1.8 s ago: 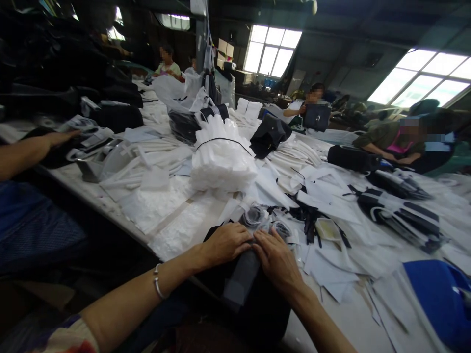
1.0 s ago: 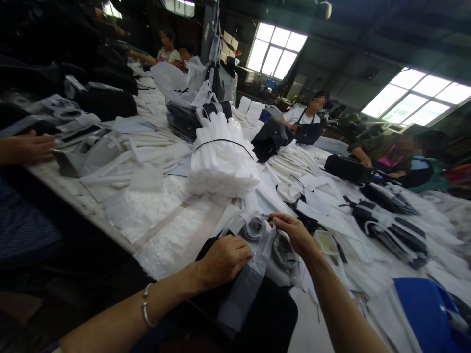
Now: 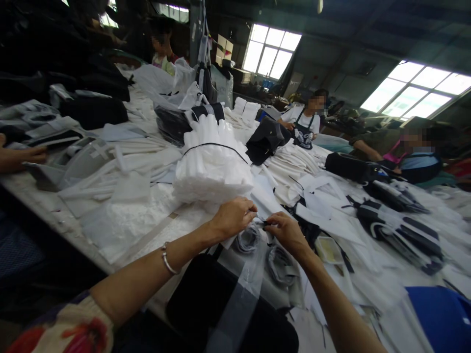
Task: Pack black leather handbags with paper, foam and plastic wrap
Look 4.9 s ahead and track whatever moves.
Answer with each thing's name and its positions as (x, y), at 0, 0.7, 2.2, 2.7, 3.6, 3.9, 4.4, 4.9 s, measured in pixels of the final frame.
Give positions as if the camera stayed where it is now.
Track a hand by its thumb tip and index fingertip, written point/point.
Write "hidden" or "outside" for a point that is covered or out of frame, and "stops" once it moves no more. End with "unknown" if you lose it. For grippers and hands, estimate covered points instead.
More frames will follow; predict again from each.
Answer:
black handbag with plastic-wrapped coiled straps: (243, 289) (243, 285) (245, 282) (246, 279) (243, 286) (245, 294) stops
left hand: (254, 213)/(257, 213) (261, 213)/(256, 217) (261, 230)/(268, 224) (263, 229)/(267, 220) (261, 228)/(271, 228) (267, 217)/(270, 213) (211, 240)/(209, 222) (219, 266)/(214, 244)
right hand: (266, 228)/(264, 225) (274, 222)/(274, 222) (273, 214)/(277, 219) (270, 213)/(275, 215) (259, 227)/(262, 231) (275, 217)/(272, 220) (297, 233)/(295, 228) (291, 332)/(293, 309)

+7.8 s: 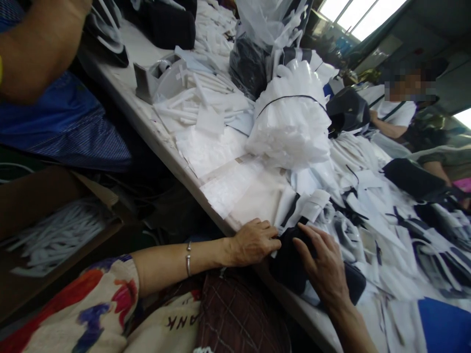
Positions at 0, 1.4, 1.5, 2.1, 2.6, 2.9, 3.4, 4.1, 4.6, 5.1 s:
black handbag with plastic-wrapped coiled straps: (322, 250) (319, 257) (318, 256) (320, 261) (315, 261) (310, 256) (303, 254) (306, 245) stops
left hand: (274, 249)/(274, 247) (288, 203)/(283, 208) (288, 209)/(283, 214) (294, 207)/(287, 208) (290, 201)/(294, 192) (291, 202)/(296, 191) (298, 196)/(292, 196) (294, 194)/(287, 195) (294, 196)/(288, 194) (298, 198)/(293, 197)
right hand: (300, 243)/(301, 228) (300, 238)/(298, 245) (300, 238)/(298, 245) (300, 233)/(297, 240) (374, 242)/(366, 239) (349, 230)/(340, 225) (347, 228)/(337, 227) (341, 231)/(334, 227) (338, 229)/(332, 227) (341, 223)/(338, 226)

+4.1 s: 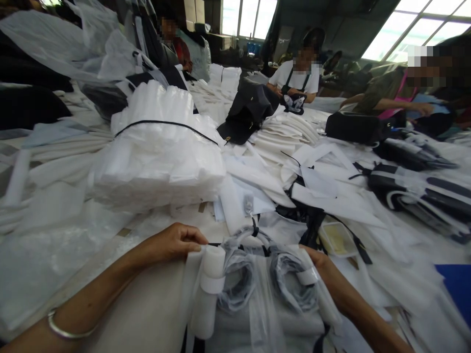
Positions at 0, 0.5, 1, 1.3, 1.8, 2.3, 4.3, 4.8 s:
black handbag with plastic-wrapped coiled straps: (261, 314) (259, 311) (256, 312) (254, 307) (255, 306) (253, 307) (251, 298) (253, 303)
left hand: (205, 249)/(206, 249) (212, 248)/(212, 243) (212, 252)/(218, 244) (207, 244)/(215, 242) (214, 252)/(214, 247) (215, 255)/(210, 252) (218, 246)/(214, 247) (220, 244)/(215, 246)
right hand: (288, 271)/(283, 262) (286, 265)/(283, 259) (283, 258)/(285, 259) (289, 248)/(284, 235) (280, 248)/(276, 244) (276, 251)/(269, 240) unknown

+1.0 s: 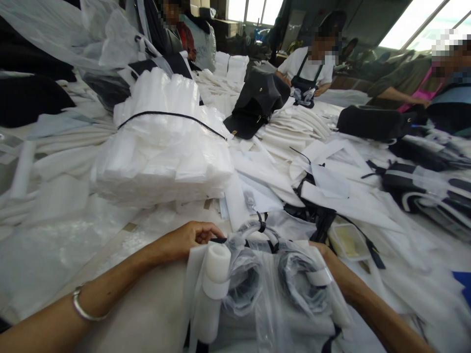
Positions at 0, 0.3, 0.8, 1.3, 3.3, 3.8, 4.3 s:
black handbag with plastic-wrapped coiled straps: (265, 314) (263, 308) (263, 307) (262, 307) (260, 299) (262, 305) (265, 315)
left hand: (219, 251)/(225, 241) (214, 242)/(222, 240) (221, 251)/(221, 245) (221, 253)/(217, 249) (225, 244)/(220, 245) (228, 242)/(222, 244) (225, 248)/(224, 249)
right hand: (293, 259)/(295, 260) (300, 249)/(294, 235) (289, 248)/(284, 244) (285, 251)/(277, 239) unknown

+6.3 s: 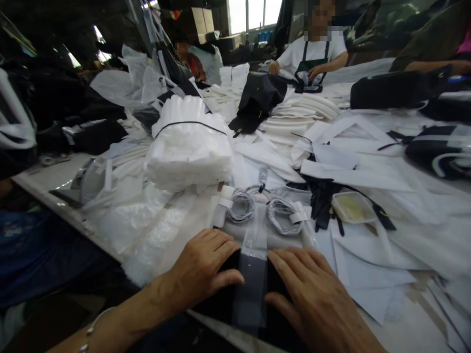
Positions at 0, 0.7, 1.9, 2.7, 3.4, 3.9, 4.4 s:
black handbag with plastic-wrapped coiled straps: (255, 261) (255, 251) (252, 264) (254, 264) (251, 269) stops
left hand: (246, 280)/(242, 250) (234, 276)/(238, 246) (230, 286)/(249, 265) (242, 285)/(246, 250) (247, 268)/(244, 246) (244, 259)/(245, 247) (247, 263)/(244, 249)
right hand: (274, 290)/(266, 259) (275, 277)/(261, 248) (268, 295)/(265, 272) (261, 296)/(264, 267) (326, 274)/(319, 279) (308, 255)/(303, 246) (304, 235)/(295, 222)

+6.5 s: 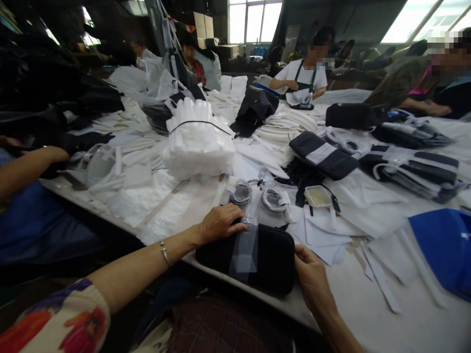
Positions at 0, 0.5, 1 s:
right hand: (286, 250)/(285, 251) (293, 223)/(287, 220) (289, 221)/(277, 220)

